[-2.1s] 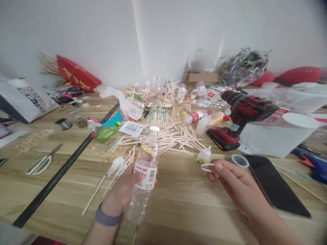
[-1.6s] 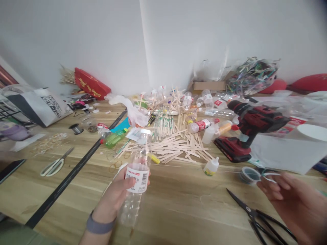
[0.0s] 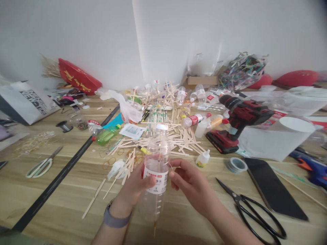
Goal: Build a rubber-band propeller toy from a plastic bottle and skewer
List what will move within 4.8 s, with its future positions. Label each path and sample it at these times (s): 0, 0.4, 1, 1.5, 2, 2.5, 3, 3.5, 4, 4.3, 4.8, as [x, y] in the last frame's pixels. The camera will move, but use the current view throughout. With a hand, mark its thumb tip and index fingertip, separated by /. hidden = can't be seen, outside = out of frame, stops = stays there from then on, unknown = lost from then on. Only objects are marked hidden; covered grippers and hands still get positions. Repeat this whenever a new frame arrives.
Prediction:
clear plastic bottle with red and white label: [156, 176] [153, 171] [150, 167] [144, 161] [143, 161] [143, 161] [143, 162] [143, 161] [143, 162] [144, 162] [147, 163]
small white plastic pull ring: [170, 167] [167, 169] [163, 171] [160, 173] [160, 173] [160, 173] hidden hidden hidden hidden hidden
wooden skewer shaft with rubber band: [155, 229] [151, 221] [155, 220] [169, 197] [170, 196] [170, 196] [171, 197] [170, 198] [170, 197] [168, 198] [169, 206]
left hand: [156, 178]/[161, 157] [148, 167]/[162, 157] [145, 161]/[157, 157] [141, 158]/[145, 151] [139, 158]/[144, 151] [139, 158]/[144, 151] [139, 158]/[144, 152] [139, 158]/[143, 151] [139, 156]/[142, 151] [139, 157]/[143, 152] [139, 158]/[151, 155]
right hand: [170, 169]/[168, 170] [178, 165]/[177, 178] [169, 169]/[168, 175] [168, 201]/[176, 211] [172, 195]/[171, 212] [172, 198]/[172, 210] [171, 201]/[176, 216] [172, 197]/[172, 216] [171, 200]/[177, 220] [170, 201]/[169, 227] [170, 204]/[174, 238]

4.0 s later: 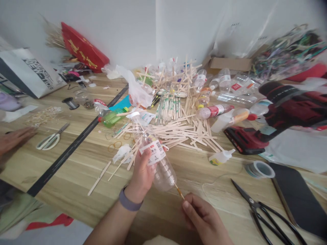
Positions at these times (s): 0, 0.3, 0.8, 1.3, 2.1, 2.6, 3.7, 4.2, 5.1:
clear plastic bottle with red and white label: [153, 152] [154, 153] [159, 154] [158, 155] [166, 176] [150, 183] [156, 193] [159, 192] [146, 183]
small white plastic pull ring: hidden hidden hidden hidden [190, 168] [231, 183] [191, 180] [193, 179] [279, 190]
wooden skewer shaft with rubber band: [180, 193] [178, 194] [180, 204] [176, 203] [157, 242] [134, 243] outside outside hidden
left hand: [150, 146]/[153, 140] [150, 147]/[154, 141] [150, 149]/[163, 145] [150, 148]/[164, 147] [169, 173]/[175, 159] [152, 189]/[161, 160] [164, 203]/[168, 165] [164, 202]/[170, 165] [148, 185]/[157, 158]
right hand: [182, 198]/[185, 217] [182, 200]/[176, 222] [182, 203]/[183, 237] [179, 205]/[174, 227] [194, 167]/[192, 172] [243, 181]/[243, 199] [201, 174]/[194, 194] [202, 174]/[198, 194] [286, 181]/[280, 198]

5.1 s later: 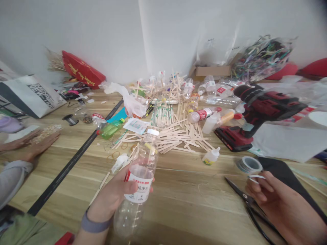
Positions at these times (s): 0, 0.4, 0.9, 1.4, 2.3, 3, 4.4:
clear plastic bottle with red and white label: [139, 184] [141, 185] [147, 190] [143, 191] [141, 189] [132, 186] [153, 167]
small white plastic pull ring: [257, 179] [213, 175] [178, 178] [187, 177] [201, 182] [281, 185] [183, 173]
wooden skewer shaft with rubber band: hidden hidden hidden hidden hidden outside [168, 222]
left hand: [139, 185]/[150, 162] [142, 187]/[153, 162] [150, 196]/[163, 169] [143, 194]/[158, 167] [139, 186]/[156, 168] [130, 182]/[146, 166] [148, 153]/[156, 152]
right hand: [259, 169]/[261, 188] [216, 166]/[220, 188] [180, 168]/[184, 189] [190, 170]/[191, 191] [204, 175]/[204, 196] [282, 173]/[288, 198] [178, 174]/[177, 167]

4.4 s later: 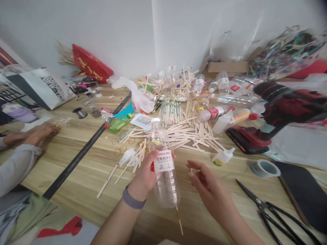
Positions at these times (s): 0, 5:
right hand: [188, 172]/[186, 165] [182, 178]/[178, 186]

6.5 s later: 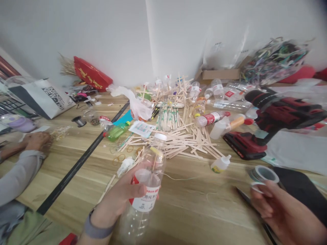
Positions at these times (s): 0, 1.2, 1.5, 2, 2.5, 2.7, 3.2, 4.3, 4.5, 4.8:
clear plastic bottle with red and white label: [145, 191] [161, 186] [165, 183] [167, 176] [163, 172] stops
small white plastic pull ring: [258, 187] [199, 175] [198, 173] [196, 171] stops
wooden skewer shaft with rubber band: hidden hidden outside [173, 240] [181, 223] [182, 223] [183, 223] hidden hidden hidden
left hand: [146, 191]/[158, 167] [157, 174]/[176, 165] [160, 166]/[178, 167] [162, 164]/[175, 160] [156, 161]/[165, 152] [155, 161]/[165, 153] [155, 160]/[164, 154] stops
right hand: [264, 178]/[258, 194] [199, 178]/[197, 163] [182, 175]/[176, 173] [186, 181]/[181, 174] [179, 227]/[183, 241] [180, 239]/[186, 237] [184, 242]/[188, 242] unknown

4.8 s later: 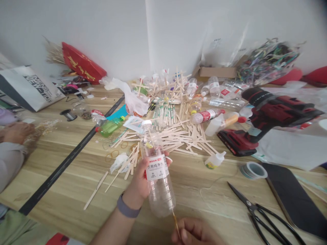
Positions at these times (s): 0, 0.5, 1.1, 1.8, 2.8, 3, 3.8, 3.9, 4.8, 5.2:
clear plastic bottle with red and white label: [157, 169] [157, 169] [157, 182] [138, 184] [153, 188] [154, 188] [138, 182] [140, 184] [156, 189] [155, 187]
small white plastic pull ring: [169, 161] [178, 167] [192, 176] [256, 176] [183, 177] [178, 176] [250, 179] [266, 182] [184, 178] [191, 177]
wooden skewer shaft with rubber band: hidden [173, 226] outside hidden outside outside hidden hidden hidden hidden
left hand: [148, 156]/[160, 150] [150, 156]/[163, 150] [151, 177]/[169, 160] [137, 181]/[152, 159] [154, 187]/[168, 165] [154, 190]/[169, 166] [136, 176]/[151, 158] [138, 178]/[153, 158] [158, 186]/[172, 167] [154, 182]/[168, 165]

